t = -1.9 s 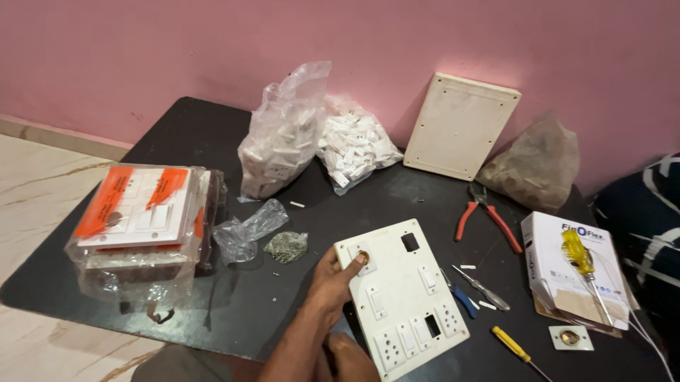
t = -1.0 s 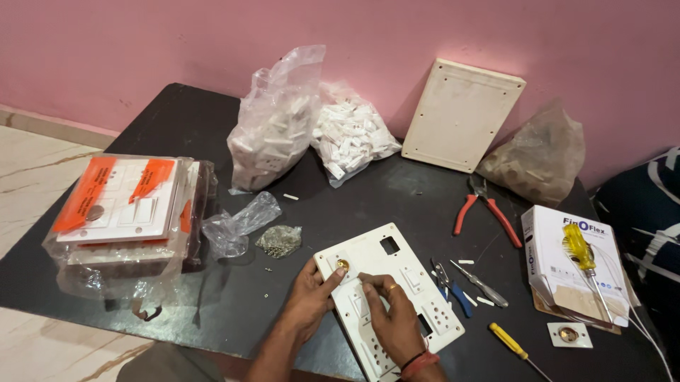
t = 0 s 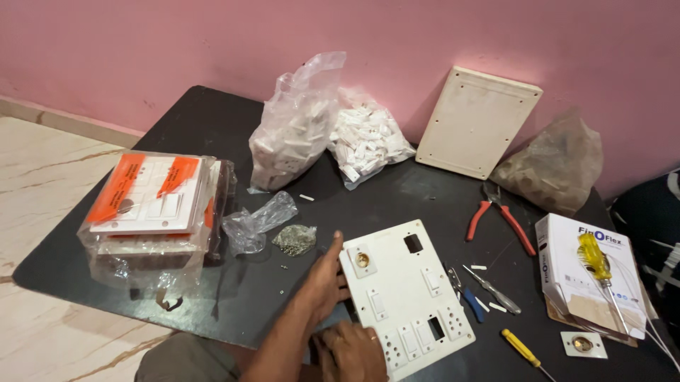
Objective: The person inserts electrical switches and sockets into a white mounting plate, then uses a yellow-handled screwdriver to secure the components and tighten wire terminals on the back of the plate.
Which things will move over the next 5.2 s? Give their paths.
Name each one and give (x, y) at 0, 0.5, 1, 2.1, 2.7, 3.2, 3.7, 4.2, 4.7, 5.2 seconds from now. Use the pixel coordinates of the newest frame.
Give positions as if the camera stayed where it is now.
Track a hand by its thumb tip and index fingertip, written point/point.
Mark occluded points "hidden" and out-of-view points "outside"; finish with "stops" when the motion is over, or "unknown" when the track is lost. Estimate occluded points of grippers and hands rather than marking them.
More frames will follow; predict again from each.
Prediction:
white switchboard plate with switches and sockets: (407, 298) (402, 298) (423, 284) (384, 334) (386, 329) (404, 322) (397, 305) (400, 297) stops
left hand: (338, 234)/(356, 249) (353, 247)/(347, 249) (395, 243)/(387, 233) (398, 380)/(398, 370) (393, 379)/(394, 360) (380, 381)/(378, 362) (356, 351)/(354, 342) (345, 343)/(358, 346) (350, 351)/(361, 348) (350, 350)/(363, 345)
right hand: (322, 347)/(320, 337) (401, 321)/(415, 303) (498, 312)/(525, 303) (317, 290)/(311, 286) (373, 311)/(373, 307) outside/(428, 381) outside/(395, 366) (395, 377)/(392, 360) (377, 347)/(377, 339) (367, 344)/(370, 338)

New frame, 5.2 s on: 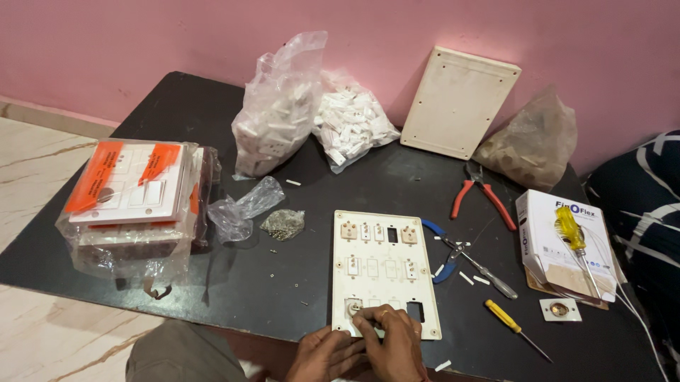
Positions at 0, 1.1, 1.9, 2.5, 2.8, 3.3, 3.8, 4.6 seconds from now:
right hand: (357, 321)/(359, 315) (357, 321)/(363, 319) (358, 341)/(359, 328) (357, 339)/(359, 327) (356, 340)/(359, 322) (356, 341)/(361, 317) (358, 340)/(362, 329) (356, 342)/(360, 318)

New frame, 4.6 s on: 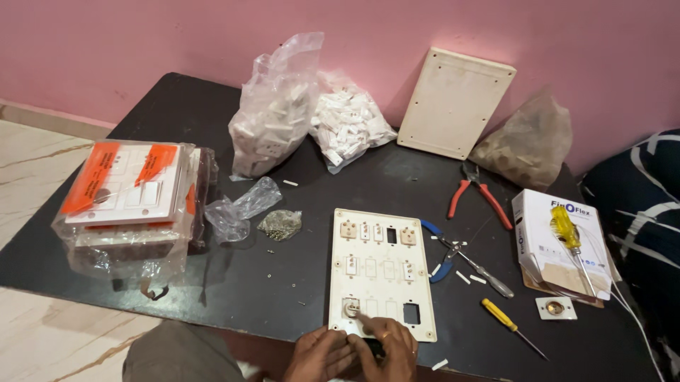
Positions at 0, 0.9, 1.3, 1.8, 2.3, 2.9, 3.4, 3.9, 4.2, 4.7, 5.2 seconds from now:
white switchboard plate with switches and sockets: (380, 273) (381, 274) (384, 276) (382, 276) (388, 272) (399, 224) (376, 238) (377, 274) stops
left hand: (339, 330)/(350, 330) (340, 330)/(348, 330) (340, 327)/(353, 329) (338, 331)/(350, 328) (350, 314)/(357, 315) (382, 250)/(366, 201) (353, 213)/(349, 204) (330, 250)/(338, 252) (322, 259)/(335, 262) (328, 262)/(335, 263) (332, 268)/(335, 263)
right hand: (355, 340)/(359, 316) (355, 344)/(359, 322) (311, 305)/(312, 297) (360, 309)/(362, 300) (443, 315)/(440, 310) (449, 184)/(445, 190) (409, 213)/(410, 212) (359, 276)/(355, 269) (351, 279)/(346, 272) (352, 290)/(348, 281) (353, 286)/(348, 278)

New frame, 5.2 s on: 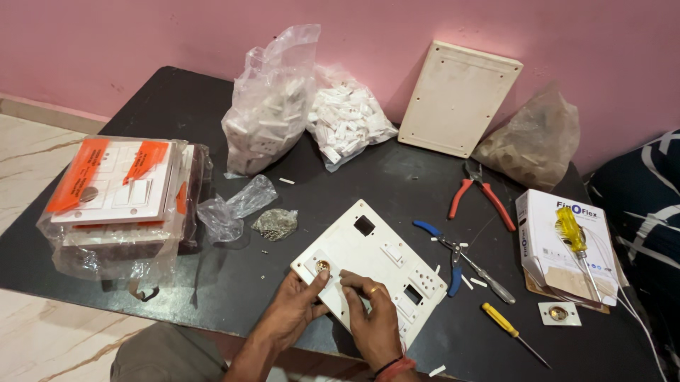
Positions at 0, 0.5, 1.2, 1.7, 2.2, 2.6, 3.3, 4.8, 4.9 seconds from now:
white switchboard plate with switches and sockets: (368, 278) (370, 279) (372, 281) (371, 283) (371, 284) (371, 286) (371, 288) (364, 296) (360, 300)
left hand: (326, 273)/(329, 267) (327, 273)/(328, 269) (312, 261)/(327, 265) (313, 262)/(327, 265) (313, 263)/(327, 265) (312, 264)/(327, 267) (313, 266)/(327, 266) (357, 253)/(302, 204) (352, 263)/(296, 210)
right hand: (347, 291)/(342, 283) (343, 288)/(340, 280) (343, 287)/(341, 280) (339, 281)/(338, 277) (336, 280)/(337, 277) (341, 295)/(335, 281) (334, 295)/(333, 285) (419, 270)/(401, 268) (413, 281)/(395, 276)

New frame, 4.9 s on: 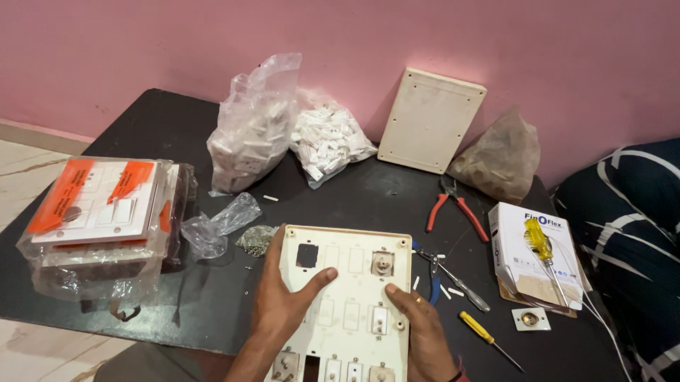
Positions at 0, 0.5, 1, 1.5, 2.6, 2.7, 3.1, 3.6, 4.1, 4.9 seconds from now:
white switchboard plate with switches and sockets: (342, 310) (342, 319) (341, 326) (316, 326) (309, 350) (308, 356) (299, 365) (336, 312) (360, 311) (350, 322)
small yellow-handled screwdriver: (490, 340) (490, 340) (490, 340) (490, 340) (452, 352) (413, 369) (380, 374) (397, 334) (414, 361) (402, 303)
left hand: (334, 274)/(280, 225) (327, 285)/(276, 233) (324, 294)/(277, 245) (361, 279)/(335, 278) (330, 272)/(352, 291) (330, 282)/(349, 298) (319, 278)/(334, 311) (320, 218)/(327, 236) (339, 234)/(359, 242) (333, 283)/(325, 271)
right hand: (392, 290)/(376, 286) (392, 303)/(380, 296) (393, 309)/(381, 305) (343, 344)/(352, 324) (472, 364)/(463, 327) outside/(415, 355) outside/(381, 361) (379, 329)/(386, 338) (378, 345)/(394, 355) (399, 307)/(401, 292)

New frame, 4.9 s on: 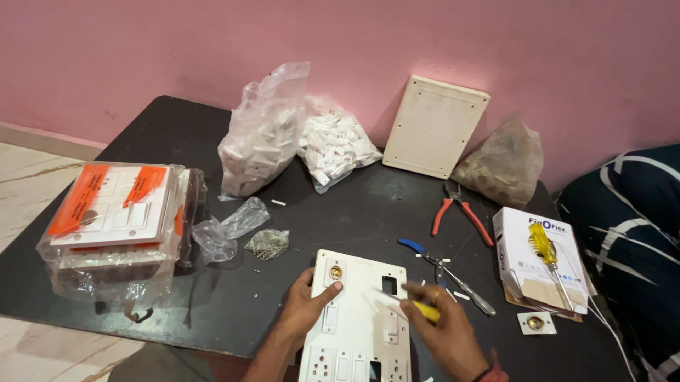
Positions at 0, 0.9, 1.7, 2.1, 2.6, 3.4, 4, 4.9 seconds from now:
small yellow-handled screwdriver: (409, 305) (354, 259) (364, 254) (369, 253) (374, 251) (384, 248) (382, 249) (379, 255)
right hand: (407, 309)/(408, 293) (360, 263)/(367, 231) (363, 261)/(363, 222) (364, 262)/(365, 223) (366, 261)/(366, 222) (366, 254)/(372, 222) stops

